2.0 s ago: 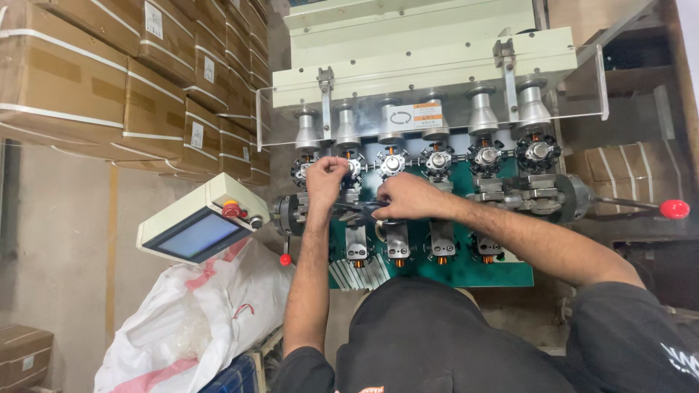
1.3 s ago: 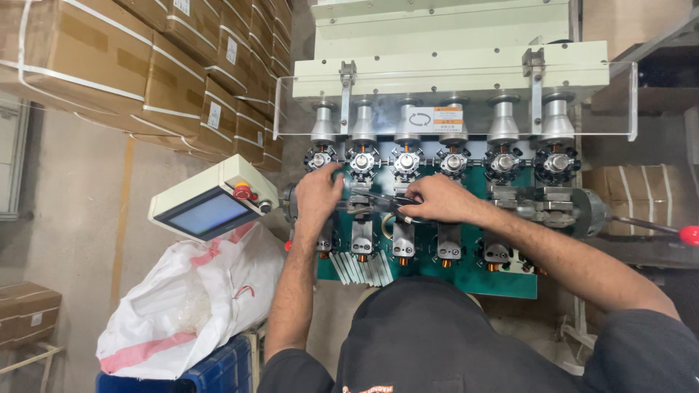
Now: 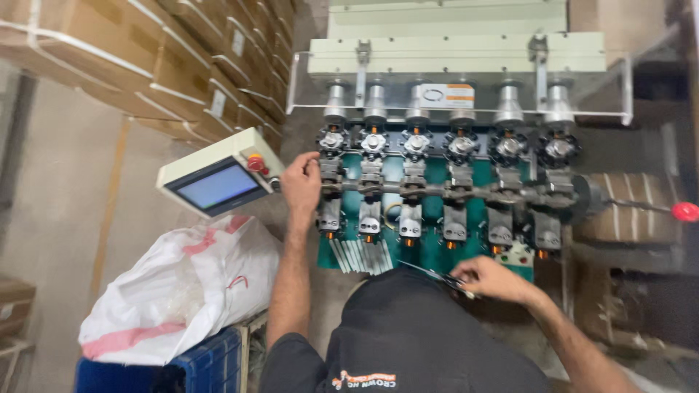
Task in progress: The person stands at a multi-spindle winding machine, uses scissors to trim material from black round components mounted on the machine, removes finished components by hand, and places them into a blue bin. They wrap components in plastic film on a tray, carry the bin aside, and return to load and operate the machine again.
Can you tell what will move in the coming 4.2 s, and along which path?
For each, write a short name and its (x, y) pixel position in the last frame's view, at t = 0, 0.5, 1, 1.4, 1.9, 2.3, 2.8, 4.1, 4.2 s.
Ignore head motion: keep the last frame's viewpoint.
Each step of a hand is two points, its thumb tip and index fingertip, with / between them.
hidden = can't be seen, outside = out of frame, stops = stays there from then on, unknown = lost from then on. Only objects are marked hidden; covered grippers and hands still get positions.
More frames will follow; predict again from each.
black-handled scissors: (446, 279) (462, 257) (466, 252) stops
black round stator with copper coil: (330, 228) (330, 228) (330, 228) (325, 229) (365, 268) (355, 253) (369, 259) (385, 273) (384, 273)
left hand: (317, 163)/(320, 155) (309, 233)/(306, 224) (316, 191)/(330, 196) (311, 191)/(324, 196) (367, 272)/(368, 254) (360, 247)/(362, 242) (345, 242)/(372, 242) (387, 268)/(390, 262) (387, 267)/(390, 261)
right hand: (461, 288)/(455, 282) (450, 252)/(467, 256) (352, 262)/(351, 256) (343, 201)/(327, 213) (362, 238)/(360, 253) (389, 257)/(387, 251) (381, 255)/(379, 250) (543, 173)/(553, 155) (542, 172)/(554, 155)

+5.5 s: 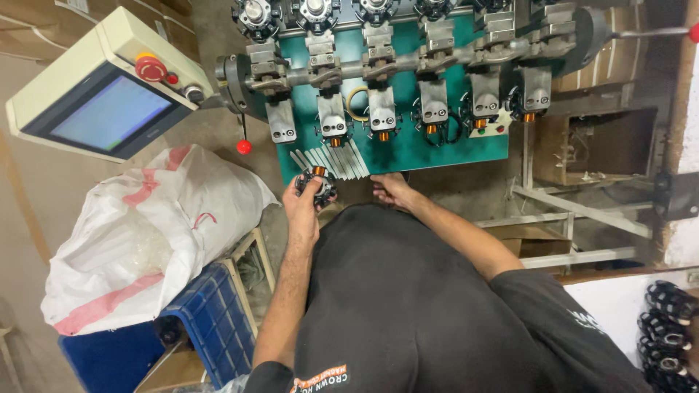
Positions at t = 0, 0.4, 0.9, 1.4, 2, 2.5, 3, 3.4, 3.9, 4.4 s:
black round stator with copper coil: (317, 188) (325, 196) (340, 182) (370, 181) (360, 139) stops
black round stator with copper coil: (334, 132) (334, 132) (334, 132) (334, 132) (334, 132) (339, 148) (344, 160) (349, 167) (347, 159) (305, 181)
white tape strip: (362, 162) (356, 157) (358, 172) (381, 174) hidden hidden hidden hidden hidden hidden
left hand: (318, 179)/(318, 178) (330, 189)/(327, 181) (352, 183)/(346, 165) (373, 190)/(363, 143) (306, 124)/(324, 118) (331, 124)/(339, 126) (352, 155)/(342, 144) (356, 159)/(351, 148) (351, 151)/(350, 140) (307, 173)/(308, 172)
right hand: (365, 179)/(365, 184) (355, 153)/(355, 158) (380, 174)/(386, 179) (396, 190)/(390, 166) (364, 137)/(354, 136) (347, 117)/(333, 147) (373, 162)/(372, 165) (372, 160)/(371, 153) (358, 176)/(359, 168) (358, 176)/(361, 182)

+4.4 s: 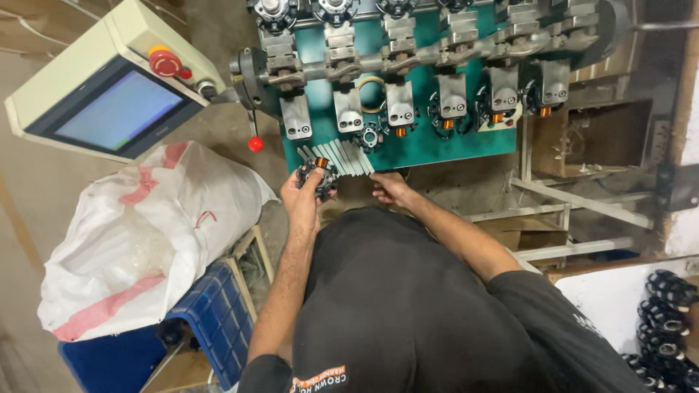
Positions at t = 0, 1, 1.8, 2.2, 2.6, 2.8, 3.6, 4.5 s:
black round stator with copper coil: (318, 178) (373, 186) (372, 150) (374, 129) stops
black round stator with copper coil: (401, 122) (401, 122) (401, 122) (401, 122) (404, 125) (398, 130) (378, 165) (386, 172)
left hand: (318, 170)/(319, 169) (362, 182)/(374, 166) (363, 138)/(366, 133) (374, 119)/(384, 123) (379, 80)/(395, 77) (379, 99)/(382, 97) (378, 161)/(372, 153) (381, 159)/(380, 150)
right hand: (366, 172)/(368, 178) (387, 158)/(396, 160) (375, 148)/(384, 144) (411, 125)/(395, 129) (418, 88)/(389, 113) (406, 95)/(385, 127) outside (400, 154)/(392, 148)

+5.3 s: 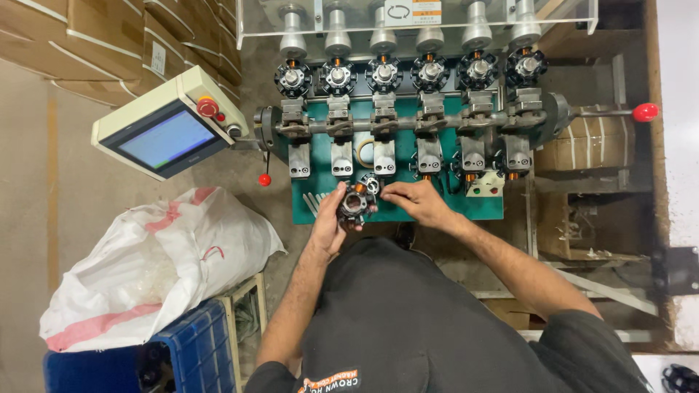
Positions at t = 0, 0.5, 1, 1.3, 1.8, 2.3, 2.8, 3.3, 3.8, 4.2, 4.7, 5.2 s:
black round stator with copper coil: (370, 186) (370, 186) (370, 186) (370, 186) (370, 186) (370, 186) (370, 186) (370, 186) (370, 186) (370, 186) (370, 186) (396, 211)
black round stator with copper coil: (354, 204) (352, 198) (312, 230) (327, 230) (354, 220) (357, 221) (361, 221) (371, 220) (380, 226) (389, 229) (370, 237) (381, 192)
white tape strip: hidden hidden (359, 215) (335, 210) (360, 208) (369, 206) (372, 209) (380, 206) (389, 221) (396, 227) (373, 238) hidden
left hand: (340, 186)/(363, 191) (354, 192)/(350, 184) (316, 225)/(316, 225) (334, 238)/(317, 212) (349, 221)/(357, 207) (353, 229)/(358, 200) (360, 235)/(369, 219) (369, 226)/(381, 213) (372, 235)/(387, 214) (380, 236)/(381, 212) (374, 234)/(371, 225) (390, 174)/(385, 157)
right hand: (385, 196)/(381, 191) (367, 215)/(367, 208) (356, 214)/(357, 220) (344, 207)/(344, 214) (376, 202)/(383, 202) (380, 229)/(372, 198) (374, 213)/(369, 201) (383, 198)/(383, 200) (392, 205)/(394, 212) (398, 211)/(395, 217) (376, 235)/(378, 231) (378, 179)/(376, 185)

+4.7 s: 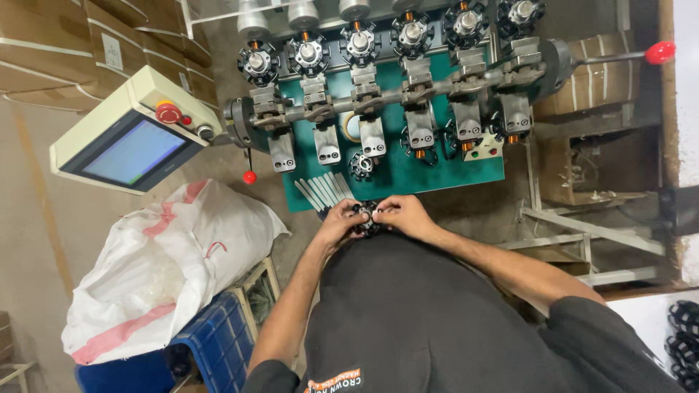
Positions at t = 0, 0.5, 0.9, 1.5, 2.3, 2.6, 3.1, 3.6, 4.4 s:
black round stator with copper coil: hidden hidden (408, 209) (605, 363) hidden hidden hidden hidden hidden
black round stator with copper coil: (363, 165) (390, 186) (413, 203) (618, 371) hidden hidden hidden hidden hidden
black round stator with copper coil: (366, 218) (372, 169) (416, 196) (628, 378) hidden hidden hidden hidden hidden
black round stator with copper coil: (421, 142) (421, 142) (421, 142) (421, 142) (421, 146) (419, 155) (372, 167) (364, 178) (371, 174)
left hand: (369, 214)/(365, 205) (379, 148)/(371, 130) (394, 179)/(390, 171) (375, 117)/(394, 114) (400, 103)/(408, 119) (416, 135)/(412, 133) (379, 166)/(372, 159) (367, 171)/(357, 160) (373, 169)/(369, 161)
right hand: (372, 216)/(374, 211) (367, 155)/(367, 161) (413, 184)/(401, 185) (631, 367)/(616, 365) (434, 144)/(413, 151) (424, 128)/(404, 147) (402, 173)/(398, 172) (389, 171)/(389, 165) (382, 191)/(384, 187)

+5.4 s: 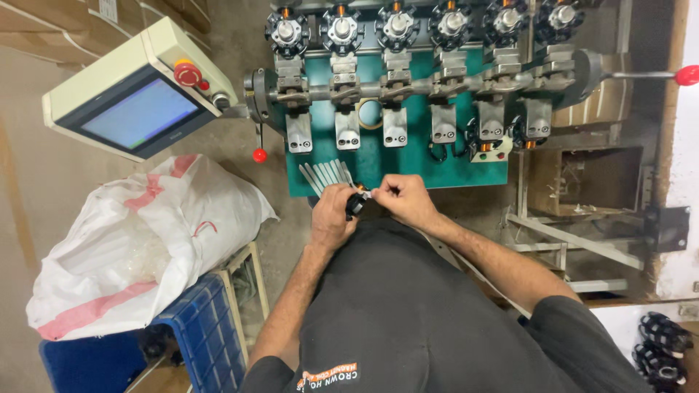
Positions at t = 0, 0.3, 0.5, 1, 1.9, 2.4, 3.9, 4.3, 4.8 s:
black round stator with copper coil: (352, 203) (376, 201) (375, 185) (368, 200) (374, 164) stops
black round stator with copper coil: (487, 136) (487, 136) (487, 136) (487, 136) (485, 139) (426, 177) (343, 182) (324, 205) (345, 189)
white tape strip: (364, 194) (386, 192) (385, 175) (377, 195) hidden hidden hidden hidden hidden
white tape strip: hidden hidden hidden hidden hidden hidden hidden (347, 177) (363, 181)
left hand: (356, 212)/(354, 188) (371, 193)/(379, 181) (377, 189)/(378, 170) (376, 194)/(377, 181) (477, 102)/(477, 102) (424, 178)/(425, 163) (343, 174)/(344, 171) (330, 201)/(326, 195) (355, 191)/(351, 173)
right hand: (374, 192)/(381, 197) (399, 189)/(403, 189) (400, 173)/(402, 171) (380, 200)/(385, 191) (506, 113)/(474, 132) (430, 150)/(414, 164) (366, 192)/(366, 193) (347, 174)/(348, 180) (380, 192)/(384, 194)

